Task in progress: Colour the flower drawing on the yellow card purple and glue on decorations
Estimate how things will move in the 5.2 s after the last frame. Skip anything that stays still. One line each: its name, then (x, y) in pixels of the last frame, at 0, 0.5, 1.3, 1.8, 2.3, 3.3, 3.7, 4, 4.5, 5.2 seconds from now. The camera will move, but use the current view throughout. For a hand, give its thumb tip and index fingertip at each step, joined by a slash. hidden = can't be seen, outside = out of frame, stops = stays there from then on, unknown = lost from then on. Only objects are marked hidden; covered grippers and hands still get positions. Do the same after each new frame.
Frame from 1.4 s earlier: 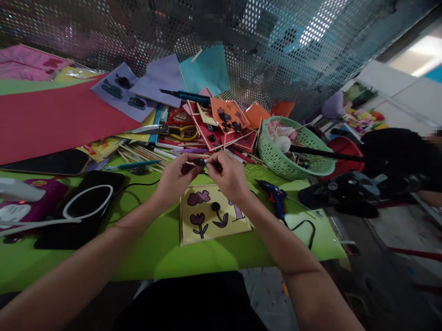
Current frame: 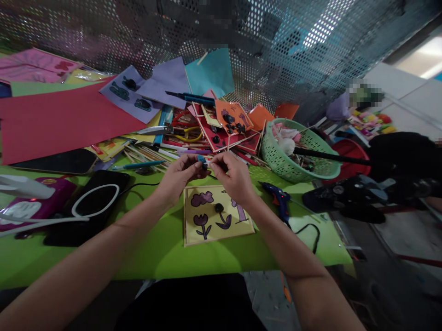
small blue and black decoration: (202, 161) (205, 163) (201, 161) (197, 159) (194, 157) (210, 171) (204, 194) (203, 198) (199, 190) (205, 193)
left hand: (206, 163)/(201, 162) (209, 166)/(204, 165) (204, 161)/(198, 165) (199, 158)/(195, 160) (198, 157)/(194, 158) (209, 179)/(209, 172) (202, 198)/(206, 197) (202, 202)/(203, 200) (204, 197)/(205, 197) (207, 195)/(206, 194)
right hand: (213, 164)/(212, 167) (212, 164)/(209, 166) (211, 166)/(209, 170) (212, 165)/(210, 170) (202, 174)/(210, 176) (153, 318)/outside (185, 316)/(158, 329) (199, 307)/(182, 318) (217, 280)/(210, 287) (224, 279)/(217, 283)

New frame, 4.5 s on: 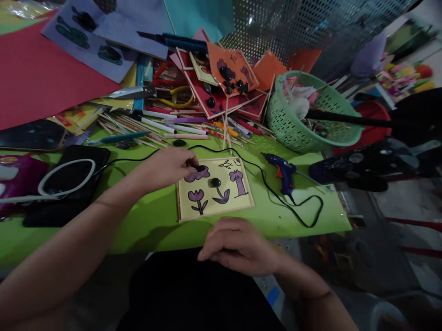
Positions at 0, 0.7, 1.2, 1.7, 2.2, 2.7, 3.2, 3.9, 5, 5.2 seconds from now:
small blue and black decoration: (191, 165) (198, 167) (202, 171) (202, 174) (202, 174) (202, 174) (202, 174) (201, 174) (218, 161) (217, 160)
left hand: (197, 172)/(199, 171) (200, 169)/(200, 169) (197, 174)/(198, 172) (202, 165)/(198, 164) (226, 212)/(218, 213) (160, 254)/(163, 259) (113, 276)/(114, 282) (104, 274)/(101, 280) (217, 169)/(221, 163) (219, 168)/(220, 162)
right hand: (209, 256)/(201, 263) (217, 255)/(210, 258) (217, 250)/(211, 256) (220, 230)/(218, 228) (224, 201)/(228, 196) (247, 197)/(249, 194) (241, 205)/(245, 197) (206, 177)/(202, 172) (219, 152)/(228, 167) (220, 152)/(229, 166)

